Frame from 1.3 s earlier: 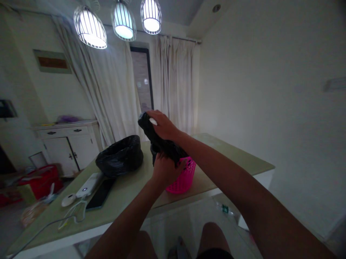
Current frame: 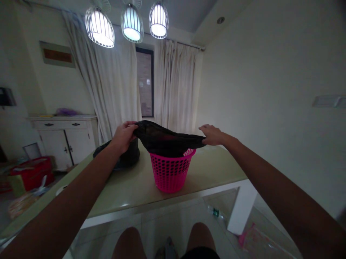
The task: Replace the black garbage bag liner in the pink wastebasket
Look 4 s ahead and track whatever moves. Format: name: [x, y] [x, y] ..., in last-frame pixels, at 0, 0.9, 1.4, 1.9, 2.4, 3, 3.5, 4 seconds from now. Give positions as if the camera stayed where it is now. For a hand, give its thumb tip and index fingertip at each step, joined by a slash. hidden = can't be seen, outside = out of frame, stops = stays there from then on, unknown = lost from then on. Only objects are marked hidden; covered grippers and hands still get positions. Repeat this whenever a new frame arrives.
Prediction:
black garbage bag with trash: [170, 142] [167, 146] [165, 148] [171, 146] [167, 147] [166, 150] stops
right hand: [201, 141]/[196, 130] [180, 145]/[184, 143] [196, 142]/[192, 135] [167, 133]/[167, 132] [163, 130]/[165, 135] [164, 146]/[162, 144] [161, 133]/[160, 132] [179, 139]/[173, 142]

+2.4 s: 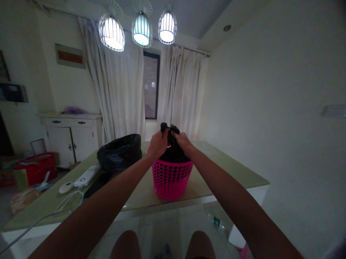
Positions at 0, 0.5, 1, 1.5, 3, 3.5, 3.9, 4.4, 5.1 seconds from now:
black garbage bag with trash: [173, 150] [171, 153] [172, 152] [171, 153] [207, 167] [203, 172] stops
empty black garbage bag: [119, 153] [119, 153] [119, 153] [119, 153] [123, 149] [134, 122] [167, 117] [184, 137] [177, 138]
left hand: [168, 130]/[170, 136] [167, 132]/[170, 136] [168, 129]/[167, 136] [147, 140]/[143, 136] [115, 140]/[116, 143] [118, 95]/[124, 101] [168, 107]/[170, 107] [153, 140]/[154, 128] [163, 151]/[164, 134]
right hand: [167, 132]/[169, 137] [168, 149]/[166, 147] [166, 136]/[165, 135] [183, 142]/[177, 145] [203, 173]/[201, 169] [203, 149]/[203, 151] [180, 130]/[181, 122] [197, 149]/[195, 154] [193, 142]/[193, 150]

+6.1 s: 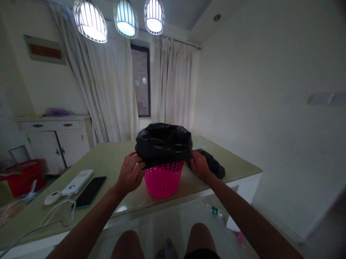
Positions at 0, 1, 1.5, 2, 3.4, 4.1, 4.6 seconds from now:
empty black garbage bag: [164, 145] [160, 156] [161, 155] [155, 153] stops
pink plastic wastebasket: [163, 176] [163, 176] [149, 142] [146, 136] [153, 132] stops
left hand: [142, 166]/[146, 165] [142, 177]/[145, 177] [142, 153]/[145, 156] [137, 155]/[141, 155] stops
right hand: [190, 156]/[186, 153] [178, 170]/[175, 168] [174, 171]/[171, 169] [169, 162]/[167, 160] stops

